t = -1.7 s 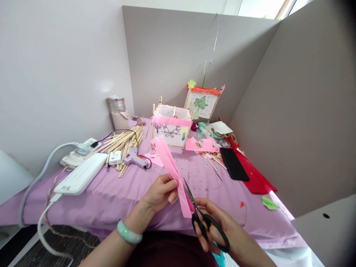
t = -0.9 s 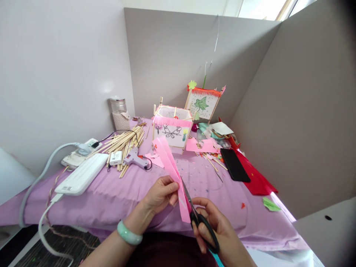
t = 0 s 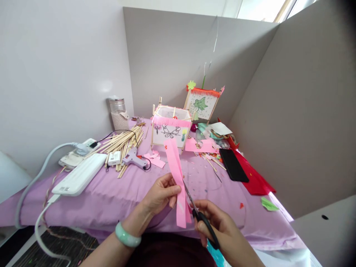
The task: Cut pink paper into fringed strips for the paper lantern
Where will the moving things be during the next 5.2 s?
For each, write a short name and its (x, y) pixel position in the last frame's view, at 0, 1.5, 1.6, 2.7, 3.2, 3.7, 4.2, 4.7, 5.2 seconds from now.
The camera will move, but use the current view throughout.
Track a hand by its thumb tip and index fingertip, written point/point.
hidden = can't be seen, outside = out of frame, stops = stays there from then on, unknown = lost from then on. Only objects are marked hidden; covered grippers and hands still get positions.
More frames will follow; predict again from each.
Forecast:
black-handled scissors: (198, 215) (188, 216) (188, 216) (186, 214) (186, 212) (187, 209) (188, 210) (184, 212) (184, 211)
pink paper strip: (178, 180) (173, 177) (173, 177) (175, 181) (175, 182) (176, 186) (179, 188) (176, 197) (175, 198)
left hand: (182, 188)/(183, 184) (175, 178)/(174, 181) (175, 177)/(174, 182) (175, 179)/(175, 184) (174, 179)/(176, 183) (176, 182)/(177, 187) (175, 178)/(179, 176) (173, 176)/(175, 182) (175, 179)/(176, 180)
right hand: (193, 221)/(190, 207) (186, 224)/(181, 213) (186, 224)/(182, 215) (187, 221)/(180, 215) (186, 218)/(179, 212) (187, 214)/(181, 209) (187, 216)/(183, 209) (183, 215)/(178, 208) (184, 218)/(178, 211)

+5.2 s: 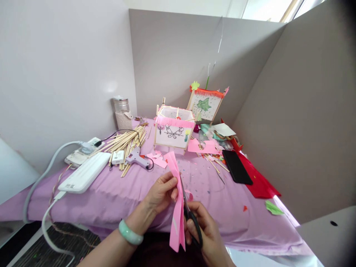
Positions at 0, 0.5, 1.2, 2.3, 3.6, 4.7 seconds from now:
black-handled scissors: (187, 212) (188, 212) (188, 212) (186, 209) (185, 207) (187, 203)
pink paper strip: (179, 199) (178, 203) (178, 207) (175, 210) (175, 214) (181, 204)
left hand: (178, 179)/(179, 180) (178, 179)/(180, 184) (176, 176)/(179, 182) (178, 180)/(179, 184) (177, 178)/(175, 185) (176, 174)/(172, 174)
right hand: (188, 218)/(181, 212) (188, 217)/(181, 211) (186, 219)/(181, 212) (184, 215)/(179, 208) (184, 214)/(178, 206) (180, 207)/(187, 187)

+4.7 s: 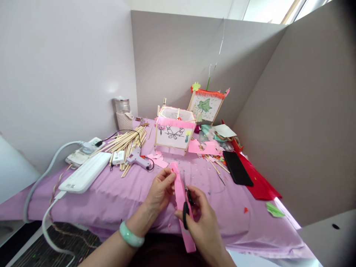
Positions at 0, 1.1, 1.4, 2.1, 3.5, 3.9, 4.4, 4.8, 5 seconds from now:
black-handled scissors: (187, 204) (205, 178) (202, 183) (195, 177) stops
pink paper strip: (181, 205) (181, 183) (185, 184) (171, 164) (183, 170) (186, 170) (195, 161) (196, 158) (195, 157)
folded stack of pink paper strips: hidden (211, 165) (221, 152) stops
left hand: (176, 175)/(172, 175) (166, 167)/(178, 168) (174, 165)/(180, 161) (176, 146)/(177, 146) (186, 155)/(184, 157) (194, 167)/(190, 168) (194, 167)/(190, 169) (190, 165)/(186, 167) (186, 163)/(185, 166)
right hand: (180, 208)/(187, 188) (200, 180)/(201, 170) (195, 188)/(196, 176) (202, 182)/(195, 169) (189, 163)/(189, 165) (199, 150)/(201, 156) (207, 149)/(208, 153) (217, 147)/(207, 147) (217, 148)/(207, 147)

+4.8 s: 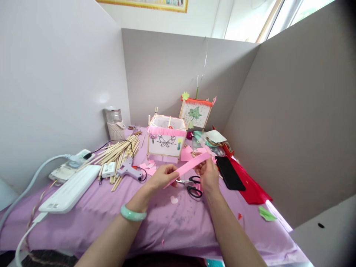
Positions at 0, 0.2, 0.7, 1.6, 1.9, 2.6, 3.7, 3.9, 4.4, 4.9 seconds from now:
black-handled scissors: (191, 186) (191, 186) (191, 186) (191, 186) (191, 186) (191, 186) (191, 186) (189, 186) (192, 187) (182, 182)
pink paper strip: (188, 166) (187, 165) (179, 156) (167, 131) (165, 131) (165, 131) (175, 140) (185, 150) (179, 145) (184, 150)
left hand: (182, 174)/(179, 176) (179, 172)/(178, 175) (166, 157)/(163, 162) (152, 127)/(146, 128) (148, 130)/(144, 130) (150, 129)/(145, 129) (161, 144)/(158, 147) (172, 154)/(170, 157) (167, 153)/(165, 157) (170, 156)/(169, 160)
right hand: (207, 154)/(198, 154) (207, 155)/(198, 154) (190, 152)/(189, 155) (182, 129)/(183, 137) (183, 130)/(184, 139) (183, 131)/(184, 139) (191, 177)/(190, 177) (196, 190)/(190, 184) (187, 190)/(185, 176) (177, 184)/(176, 173)

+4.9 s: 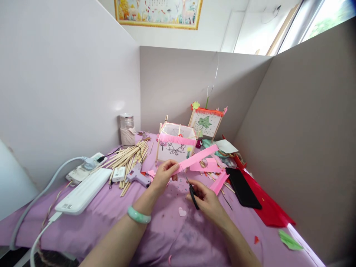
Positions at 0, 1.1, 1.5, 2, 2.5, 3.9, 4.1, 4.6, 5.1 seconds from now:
pink paper strip: (195, 159) (195, 163) (190, 170) (192, 169) (193, 167) (181, 183) (184, 181) (188, 177) (185, 174)
left hand: (180, 165)/(178, 169) (181, 167)/(179, 171) (178, 171)/(176, 174) (173, 165)/(173, 164) (181, 175)/(185, 171) (187, 173)/(182, 173) (190, 180)/(188, 182) (191, 184)/(188, 188) (189, 178)/(185, 180)
right hand: (187, 194)/(185, 183) (184, 194)/(183, 187) (182, 194)/(181, 191) (183, 196)/(183, 192) (186, 204)/(184, 195) (187, 163)/(188, 168) (189, 164)/(192, 171) (199, 160)/(199, 169) (188, 166)/(194, 174)

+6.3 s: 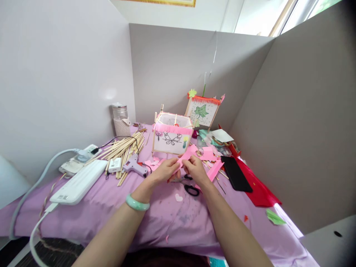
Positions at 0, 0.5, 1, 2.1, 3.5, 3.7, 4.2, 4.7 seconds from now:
black-handled scissors: (189, 185) (189, 185) (189, 185) (189, 185) (191, 172) (188, 167) (181, 172) (181, 172)
pink paper strip: (183, 159) (184, 160) (183, 155) (187, 155) (162, 146) (162, 146) (164, 147) (165, 148)
left hand: (184, 163)/(180, 170) (186, 168)/(186, 163) (181, 159)/(186, 167) (181, 162)/(183, 156) (170, 149)/(167, 151) (173, 152)/(169, 153) (172, 153)/(169, 156) (173, 154)/(170, 157)
right hand: (182, 161)/(179, 158) (186, 161)/(181, 157) (188, 153)/(184, 152) (183, 155)/(185, 160) (192, 174)/(187, 163) (188, 171)/(184, 160) (179, 178)/(176, 167) (179, 176)/(176, 168)

